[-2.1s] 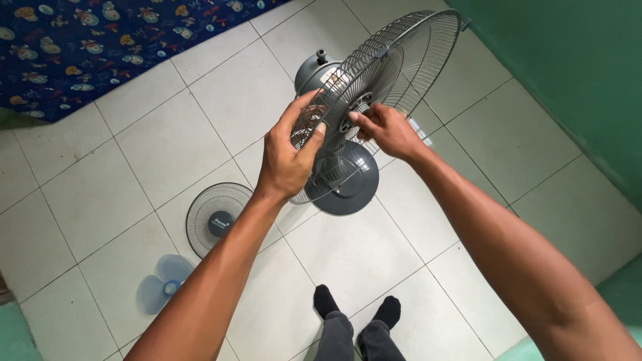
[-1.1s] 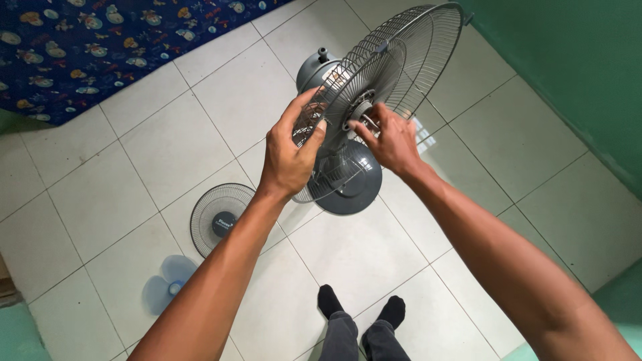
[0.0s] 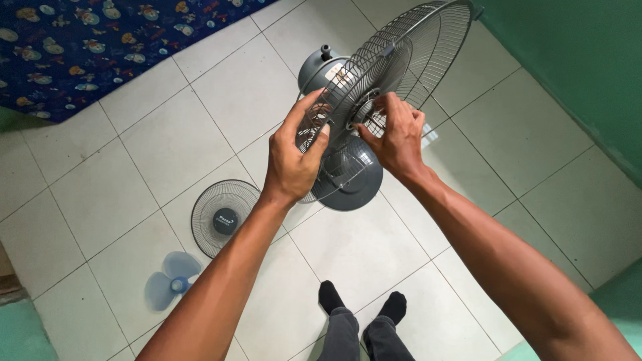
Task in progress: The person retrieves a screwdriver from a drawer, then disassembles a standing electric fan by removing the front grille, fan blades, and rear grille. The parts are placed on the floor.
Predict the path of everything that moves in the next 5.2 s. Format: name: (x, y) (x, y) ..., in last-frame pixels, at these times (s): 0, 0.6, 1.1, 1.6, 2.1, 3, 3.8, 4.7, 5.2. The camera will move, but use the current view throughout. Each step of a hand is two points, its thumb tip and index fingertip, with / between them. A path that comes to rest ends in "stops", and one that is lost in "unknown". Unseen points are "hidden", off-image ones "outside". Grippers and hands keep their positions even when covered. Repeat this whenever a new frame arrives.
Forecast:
rear wire fan grille with open hub: (381, 90) (381, 90) (380, 89) (381, 89) (383, 82) (446, 24) (452, 7) (462, 6) (458, 7)
grey plastic ring nut: (368, 112) (367, 110) (366, 110) (364, 110) (367, 101) (420, 43) (421, 25) (422, 23) (427, 25)
left hand: (326, 129)/(323, 92) (327, 129)/(322, 91) (324, 128)/(321, 91) (322, 129)/(320, 91) (318, 118)/(314, 82) (388, 27)/outside (395, 7)/outside (402, 6)/outside (398, 5)/outside
right hand: (356, 127)/(377, 105) (355, 119)/(376, 103) (353, 120)/(378, 101) (353, 124)/(377, 101) (354, 111)/(379, 97) (404, 59)/(429, 25) (412, 45)/(431, 8) (408, 45)/(429, 3) (417, 49)/(438, 9)

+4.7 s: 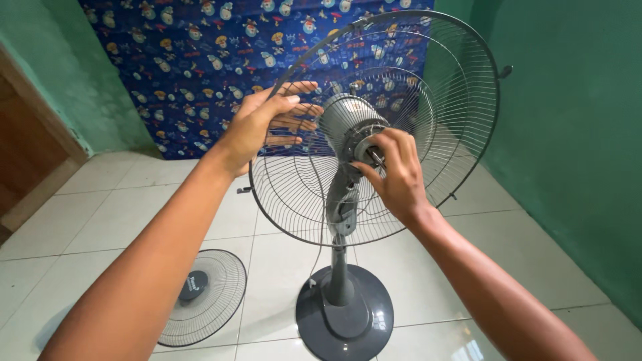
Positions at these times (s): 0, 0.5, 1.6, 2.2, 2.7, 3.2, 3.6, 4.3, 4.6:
rear wire fan grille with open hub: (373, 132) (372, 132) (370, 139) (283, 81) (70, 125) (60, 290) (80, 345) (96, 332) (104, 322)
grey plastic ring nut: (369, 151) (369, 152) (377, 161) (297, 150) (43, 200) (103, 252) (130, 287) (132, 287) (135, 279)
left hand: (290, 97)/(314, 87) (289, 97)/(313, 87) (266, 88)/(298, 85) (24, 50)/(106, 30) outside outside outside outside outside
right hand: (356, 166)/(374, 135) (363, 173)/(375, 139) (376, 179)/(381, 145) (302, 171)/(298, 130) (63, 219)/(23, 186) (107, 268)/(100, 243) (124, 297)/(132, 279) (128, 293)/(137, 281) (129, 284)/(140, 275)

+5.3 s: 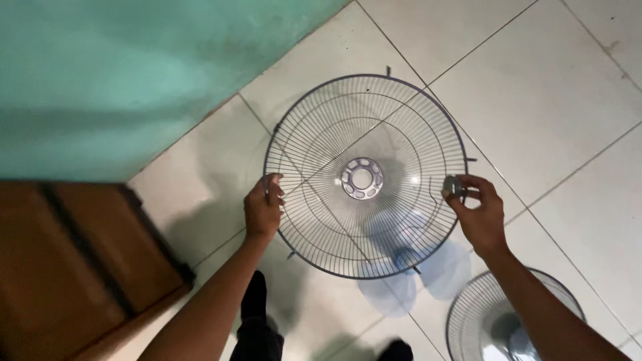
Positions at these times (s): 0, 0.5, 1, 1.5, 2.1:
rear wire fan grille with open hub: (364, 178) (342, 174) (349, 194) (377, 191) (377, 191)
grey plastic ring nut: (453, 188) (420, 159) (370, 199) (370, 194) hidden
left hand: (277, 178)/(282, 178) (264, 201)/(268, 201) (275, 227)/(268, 224) (272, 229)/(257, 212) (380, 173)/(382, 116)
right hand: (446, 194)/(463, 179) (413, 167)/(425, 151) (369, 214)/(374, 191) (369, 215)/(383, 180) (572, 206)/(622, 157)

